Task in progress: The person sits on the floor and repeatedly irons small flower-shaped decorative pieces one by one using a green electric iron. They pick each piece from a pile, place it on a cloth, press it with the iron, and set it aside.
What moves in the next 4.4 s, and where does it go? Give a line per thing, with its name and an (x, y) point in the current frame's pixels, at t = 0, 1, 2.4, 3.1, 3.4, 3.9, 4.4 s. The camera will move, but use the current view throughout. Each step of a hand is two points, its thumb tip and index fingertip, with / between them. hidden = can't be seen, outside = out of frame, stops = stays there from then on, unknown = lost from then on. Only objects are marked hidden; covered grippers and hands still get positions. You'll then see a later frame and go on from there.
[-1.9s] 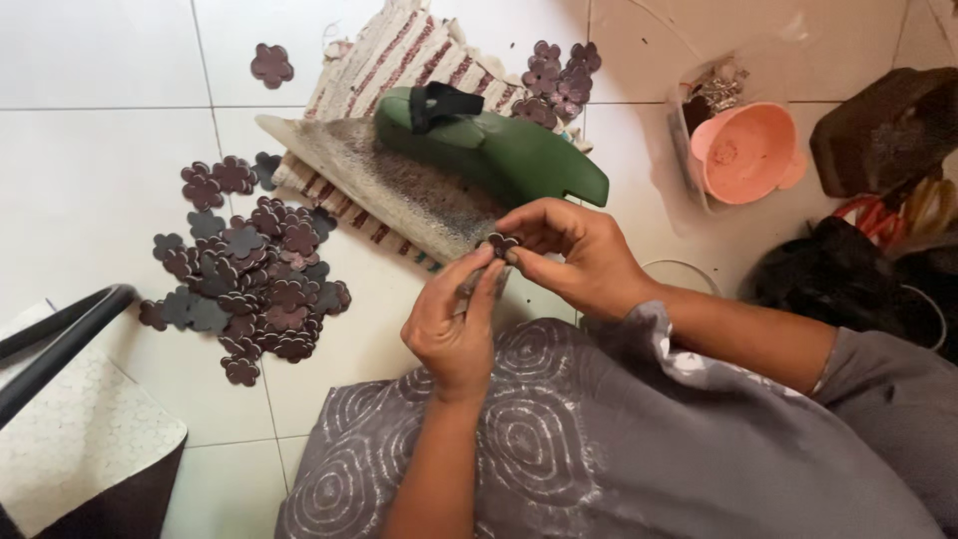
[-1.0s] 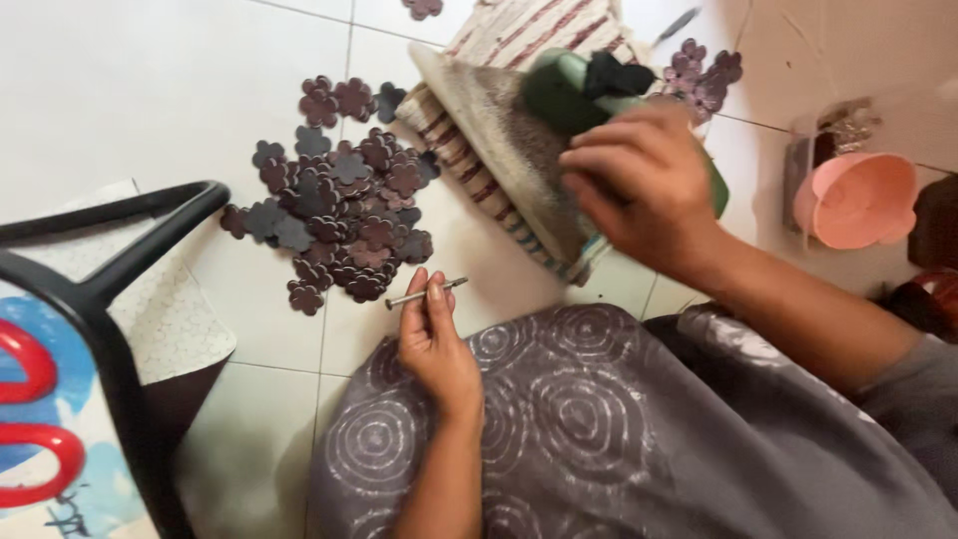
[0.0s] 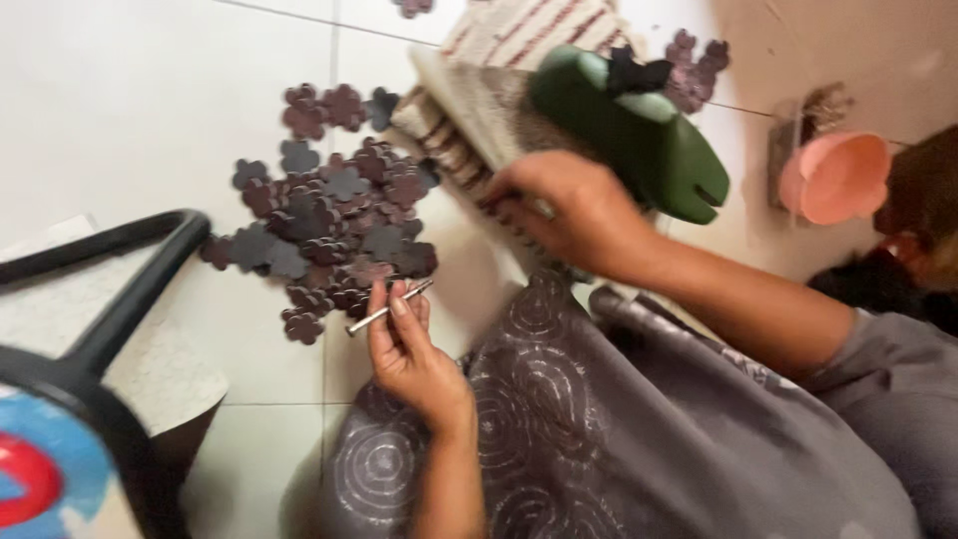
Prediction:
green shoe last with black strap: (629, 132) (601, 134) (671, 141) (669, 224) (941, 299) outside (635, 131)
metal hole punch: (389, 307) (510, 227) (569, 216) (578, 211) (582, 208) (577, 207) (548, 211)
brown leather flower piece: (491, 195) (570, 202) stops
left hand: (399, 305)/(382, 282) (528, 226)/(518, 203) (558, 218)/(568, 195) (563, 221)/(565, 199) (574, 214)/(577, 190) (572, 219)/(576, 196) (558, 213)/(556, 201)
right hand: (503, 213)/(496, 192) (623, 214)/(677, 111) (690, 256)/(746, 134) (710, 330)/(737, 226) (717, 339)/(734, 235) (751, 357)/(766, 246) (652, 236)/(699, 120)

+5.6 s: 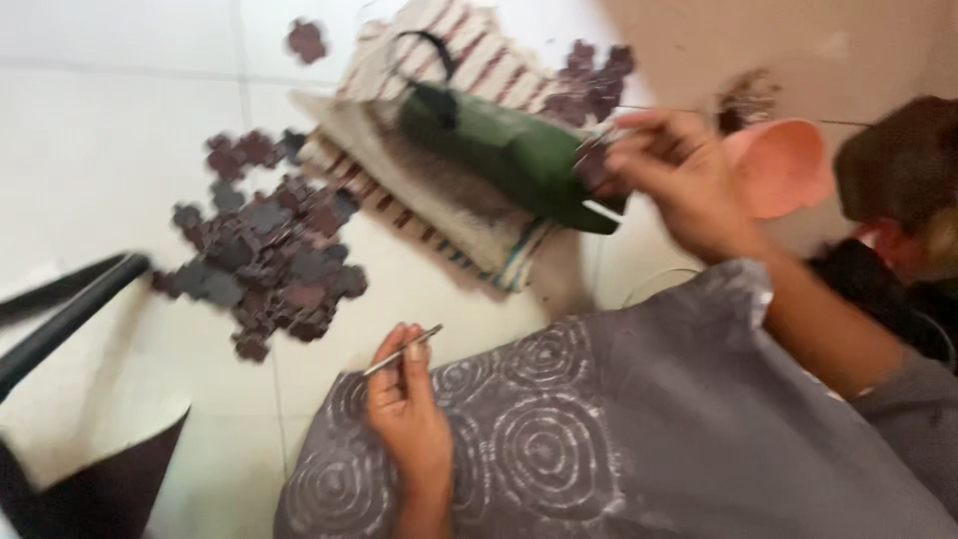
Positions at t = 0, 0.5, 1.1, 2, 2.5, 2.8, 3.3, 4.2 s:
green shoe last with black strap: (512, 153) (512, 153) (512, 153) (512, 153) (500, 147) (502, 144) (499, 144) (531, 233)
metal hole punch: (403, 350) (356, 333) (344, 330) (412, 273) (421, 245) (424, 245) (458, 231) hidden
brown leather flower piece: hidden hidden (318, 275) (462, 217) (462, 217) (462, 217) (462, 217) hidden
left hand: (412, 345)/(402, 325) (355, 330)/(356, 312) (344, 330)/(344, 312) (426, 267)/(418, 246) (438, 239)/(433, 221) (440, 236)/(433, 217) (463, 229)/(459, 211) (455, 236)/(456, 215)
right hand: (623, 164)/(620, 128) (386, 273)/(364, 257) (313, 275)/(304, 259) (515, 230)/(523, 165) (544, 213)/(560, 120) (543, 215)/(560, 122) (545, 221)/(551, 110) (596, 310)/(594, 199)

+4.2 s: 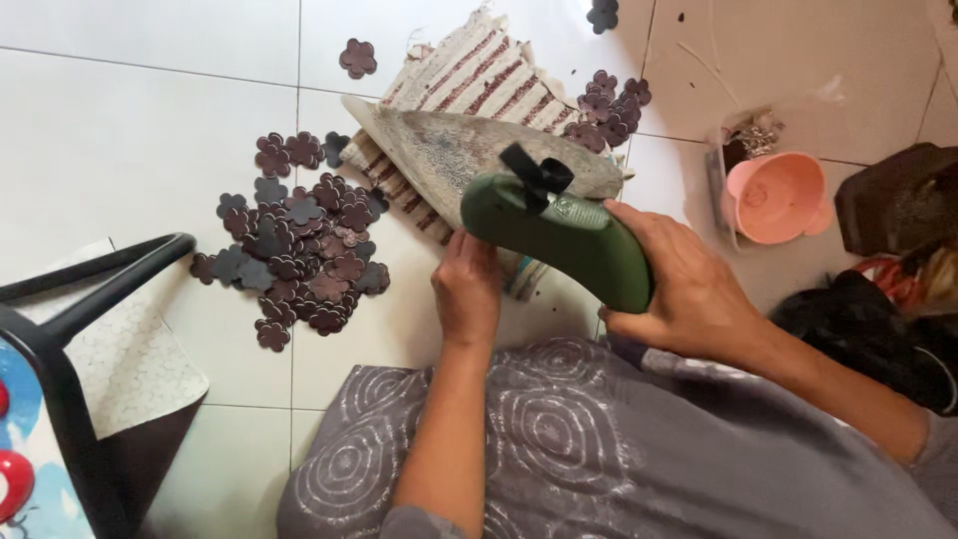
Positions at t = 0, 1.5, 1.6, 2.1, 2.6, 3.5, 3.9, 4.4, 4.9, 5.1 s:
green shoe last with black strap: (561, 237) (524, 147) (546, 155) (546, 155) (546, 155) (546, 155) (546, 155) (546, 155) (535, 154) (536, 152)
metal hole punch: hidden (464, 242) (464, 255) (497, 265) (484, 299) (483, 288) (447, 282) (463, 252) stops
brown leather flower piece: hidden (491, 228) (500, 231) (551, 259) (542, 273) (531, 287) (513, 254) (507, 233) stops
left hand: (483, 243)/(486, 222) (482, 234)/(479, 219) (484, 248)/(481, 233) (512, 259)/(506, 248) (504, 299)/(504, 278) (515, 290)/(513, 279) (460, 278)/(457, 257) (481, 249)/(472, 227) stops
right hand: (617, 317)/(621, 209) (555, 228)/(583, 128) (560, 231)/(589, 146) (563, 269)/(557, 242) (565, 279)/(556, 256) (552, 284)/(548, 267) (528, 256)/(526, 241) (562, 219)/(593, 152) stops

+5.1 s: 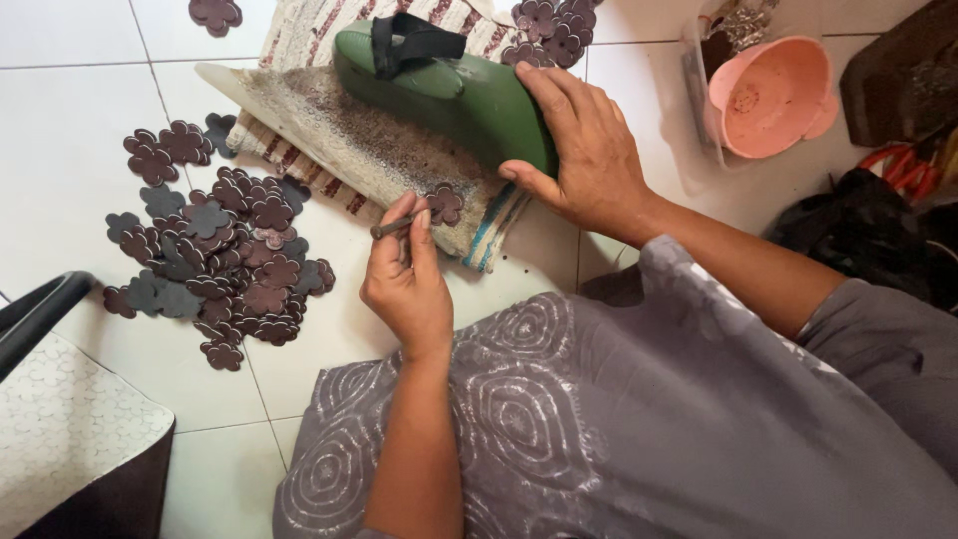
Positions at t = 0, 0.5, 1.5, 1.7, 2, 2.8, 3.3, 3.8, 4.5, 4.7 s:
green shoe last with black strap: (449, 96) (441, 95) (516, 201) (897, 130) (500, 210) (451, 106) stops
metal hole punch: (400, 223) (437, 210) (452, 195) (455, 192) (454, 212) (453, 268) (388, 288) (371, 315) (372, 300) (368, 303)
brown leather flower piece: (443, 204) (443, 204) (443, 204) (443, 204) (457, 206) (489, 212) (522, 163) hidden hidden hidden
brown leather flower piece: hidden hidden hidden hidden hidden hidden hidden hidden (306, 268) (388, 209)
left hand: (419, 217)/(410, 198) (444, 212)/(441, 194) (450, 206)/(442, 193) (451, 209)/(442, 189) (452, 216)/(452, 208) (480, 242)/(463, 228) (399, 287)/(388, 257) (363, 317)/(364, 298) (375, 299)/(384, 279) (361, 305)/(364, 286)
right hand: (504, 173)/(529, 68) (498, 193)/(510, 55) (588, 291)/(590, 148) (620, 294)/(615, 180) (582, 297)/(570, 166) (510, 226)/(498, 192) (556, 171)/(541, 139) (405, 202)/(382, 195) (293, 268)/(278, 254) (382, 214)/(368, 201)

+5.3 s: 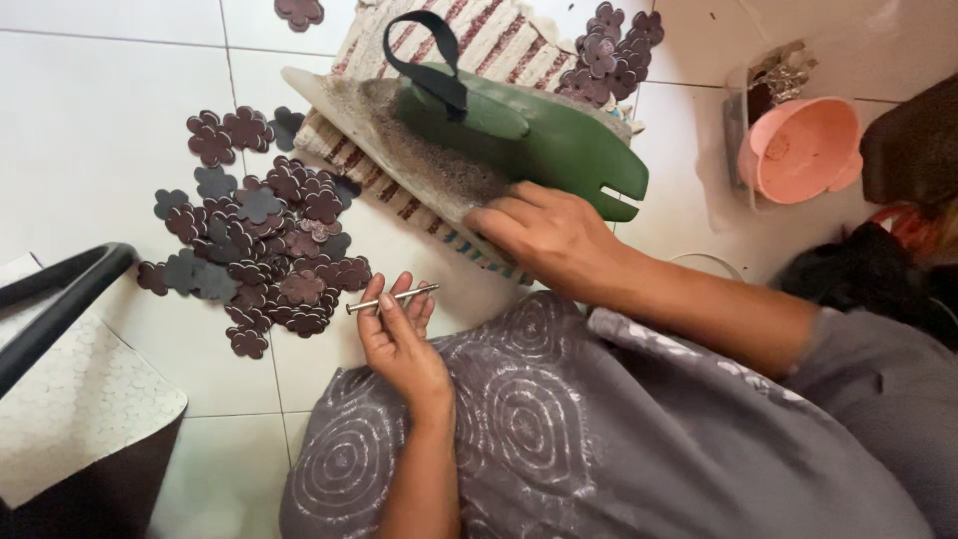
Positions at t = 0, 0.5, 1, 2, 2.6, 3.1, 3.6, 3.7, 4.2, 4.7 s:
green shoe last with black strap: (521, 135) (521, 135) (521, 135) (521, 135) (552, 121) (546, 124) (553, 123) (559, 129) (864, 261) (885, 172)
metal hole punch: (391, 298) (429, 250) (481, 232) (405, 258) (432, 231) (445, 228) (492, 219) (494, 219) (504, 206) (510, 202)
brown leather flower piece: (476, 217) (487, 219) (486, 218) (453, 180) stops
brown leather flower piece: hidden (512, 226) (508, 223) (493, 212) stops
left hand: (383, 301)/(378, 278) (454, 250)/(436, 229) (482, 247)/(467, 230) (418, 254)/(405, 235) (460, 229)/(438, 207) (468, 224)/(458, 209) (487, 229)/(488, 207) (487, 228)/(491, 205) (487, 220)/(487, 188) (491, 218)/(491, 190)
right hand: (491, 241)/(468, 217) (544, 240)/(547, 221) (522, 256)/(513, 219) (515, 213)/(524, 161) (581, 207)/(629, 104) (576, 207)/(628, 107) (593, 218)/(626, 102) (601, 230)/(630, 110) (640, 326)/(666, 201) (679, 336)/(729, 207)

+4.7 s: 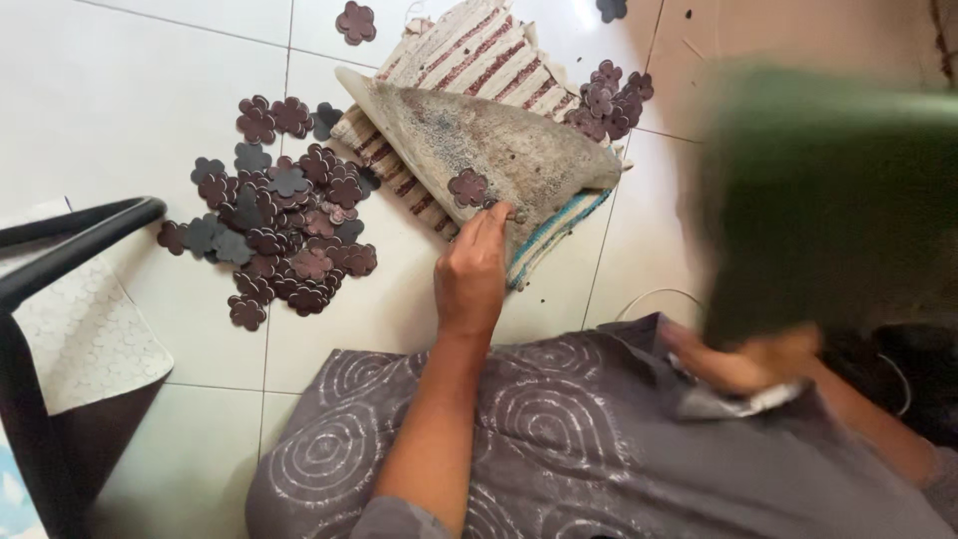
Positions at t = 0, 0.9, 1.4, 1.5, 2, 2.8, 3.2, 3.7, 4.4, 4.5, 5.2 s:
green shoe last with black strap: (831, 210) (562, 237) (527, 130) (539, 139) (539, 139) (539, 139) (539, 139) (539, 139) (527, 139) (522, 141) (839, 160)
metal hole punch: (516, 217) (495, 231) (481, 239) (485, 250) (485, 245) (483, 240) (482, 246) (484, 245) (496, 240) (505, 239) (520, 224)
brown leather flower piece: (500, 208) (504, 215) (506, 219) (516, 224) (540, 251) (518, 240) (514, 235) (513, 234) (513, 234) (513, 234) hidden
left hand: (498, 230)/(501, 205) (496, 233)/(497, 220) (497, 232)/(495, 217) (505, 241)/(503, 225) (511, 243)/(505, 237) (504, 240)/(502, 226) (499, 242)/(497, 228) (502, 240)/(499, 229) (507, 239)/(505, 227) (510, 239)/(509, 226) (514, 234)/(512, 214)
right hand: (658, 349)/(707, 234) (616, 319)/(630, 221) (556, 222)/(588, 125) (555, 231)/(580, 155) (555, 259)/(552, 231) (528, 250)/(527, 226) (532, 239)/(529, 220) (559, 234)/(557, 215) (552, 245)/(591, 150) (550, 244)/(588, 133) (664, 334)/(698, 230)

